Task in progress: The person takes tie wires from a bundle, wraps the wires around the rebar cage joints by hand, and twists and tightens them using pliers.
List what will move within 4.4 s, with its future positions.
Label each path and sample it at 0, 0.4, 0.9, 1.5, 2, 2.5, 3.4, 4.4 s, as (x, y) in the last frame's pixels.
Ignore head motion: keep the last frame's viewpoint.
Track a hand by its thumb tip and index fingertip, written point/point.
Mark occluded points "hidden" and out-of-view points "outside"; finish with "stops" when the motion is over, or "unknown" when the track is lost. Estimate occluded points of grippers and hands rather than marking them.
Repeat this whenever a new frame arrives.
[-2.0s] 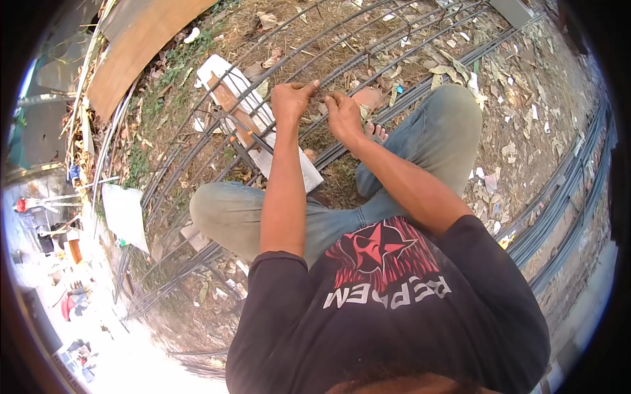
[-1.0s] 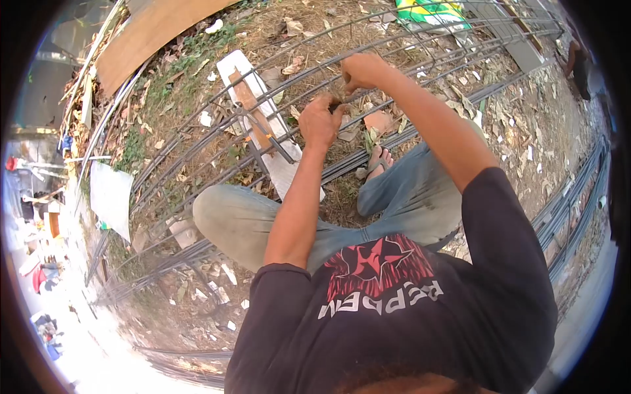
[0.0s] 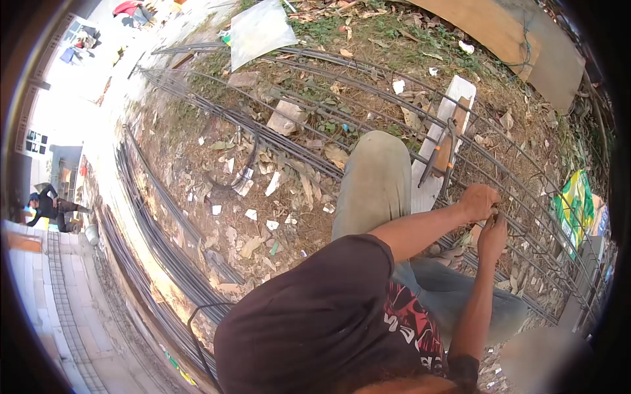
long pliers with orange band: (441, 155) (441, 155) (441, 155) (441, 155) (441, 155) (451, 160) (499, 237) (485, 245)
thin tie wire: (495, 210) (497, 206) (494, 210) (497, 211) (500, 192) (497, 198) (494, 208) (494, 209)
left hand: (495, 214)/(492, 206) (492, 214)/(490, 205) (495, 208)/(490, 205) (495, 208)/(489, 205) (498, 210)/(486, 207) (502, 207)/(490, 203) stops
right hand: (494, 217)/(498, 214) (502, 204)/(491, 214) (496, 212)/(488, 217) (500, 221)/(498, 223) (501, 180)/(509, 188) (452, 146)/(459, 150) (495, 261)/(506, 239) (482, 247)/(473, 254)

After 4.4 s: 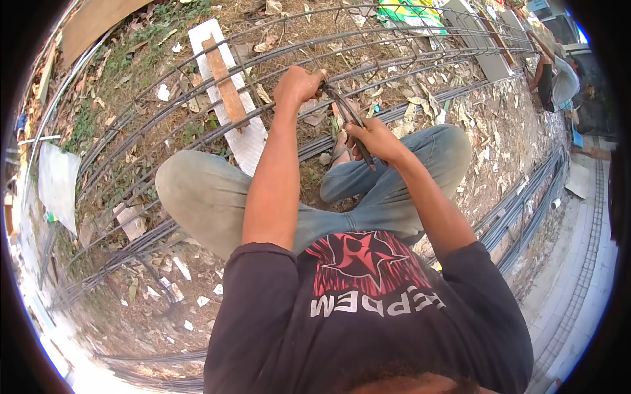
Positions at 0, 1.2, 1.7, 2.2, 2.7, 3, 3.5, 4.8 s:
long pliers with orange band: (348, 120) (350, 107) (353, 102) (347, 124) (347, 127) (348, 123) (360, 79) (381, 52)
left hand: (323, 73)/(315, 91) (323, 71)/(314, 90) (323, 70)/(315, 94) (323, 70)/(316, 94) (320, 59)/(307, 75) (342, 95)/(331, 106) (303, 82)/(303, 93) (315, 66)/(314, 76)
right hand: (347, 126)/(348, 138) (358, 124)/(364, 120) (371, 122)/(379, 102) (351, 123)/(348, 141) (355, 123)/(347, 132) (349, 130)/(349, 135) (360, 89)/(359, 84) (342, 58)/(334, 62)

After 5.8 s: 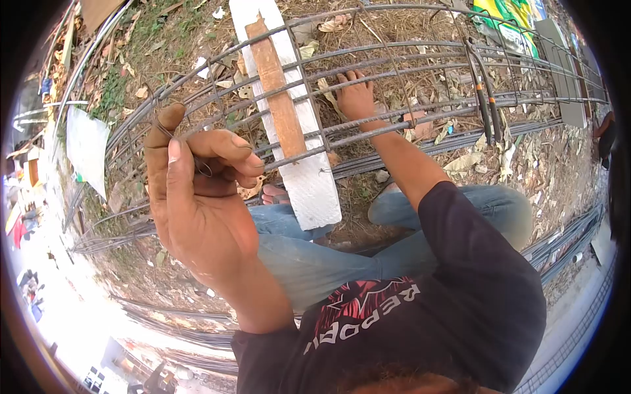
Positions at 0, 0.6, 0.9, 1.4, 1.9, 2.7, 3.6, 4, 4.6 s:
thin tie wire: (182, 143) (301, 100) (381, 166) (403, 225) (360, 213) (311, 196) stops
thin tie wire: hidden (370, 143) (421, 173) (438, 229) (404, 221) (396, 247) (286, 352) (291, 264) (377, 142)
left hand: (160, 151)/(176, 109) (301, 122)/(305, 123) (405, 187)/(371, 161) (426, 249)/(399, 233) (386, 228)/(351, 227) (357, 259)/(343, 224) (164, 361)/(201, 333) (200, 212)/(243, 194) (229, 56)/(230, 46)
right hand: (339, 89)/(342, 77) (374, 151)/(372, 148) (424, 189)/(418, 181) (460, 237)/(451, 224) (431, 243)/(418, 234) (445, 268)/(437, 252) (315, 350)/(291, 340) (314, 283)/(311, 271) (409, 167)/(396, 144)

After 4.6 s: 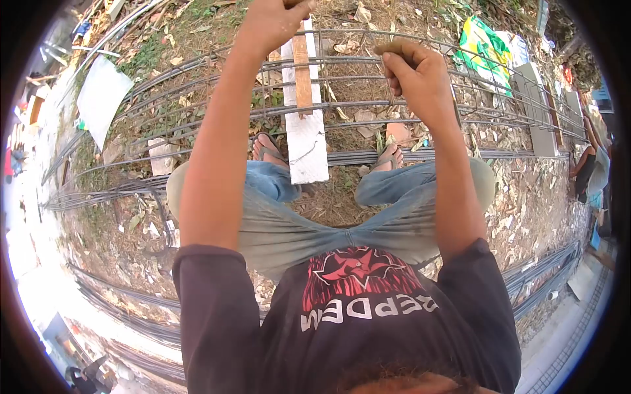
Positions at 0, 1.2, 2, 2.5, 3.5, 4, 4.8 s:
thin tie wire: (369, 51) (374, 91) (329, 77) (326, 71) (327, 55) (324, 59) (327, 63)
left hand: (312, 11)/(306, 13) (326, 60)/(313, 62) (321, 48)/(301, 51) (329, 60)/(317, 68) (325, 58)/(321, 64) (323, 64)/(320, 65) (322, 64)/(320, 63)
right hand: (383, 60)/(377, 59) (379, 92)/(383, 94) (336, 81)/(338, 85) (332, 79)/(336, 84) (337, 53)/(339, 49) (326, 64)/(326, 63) (338, 75)/(337, 66)

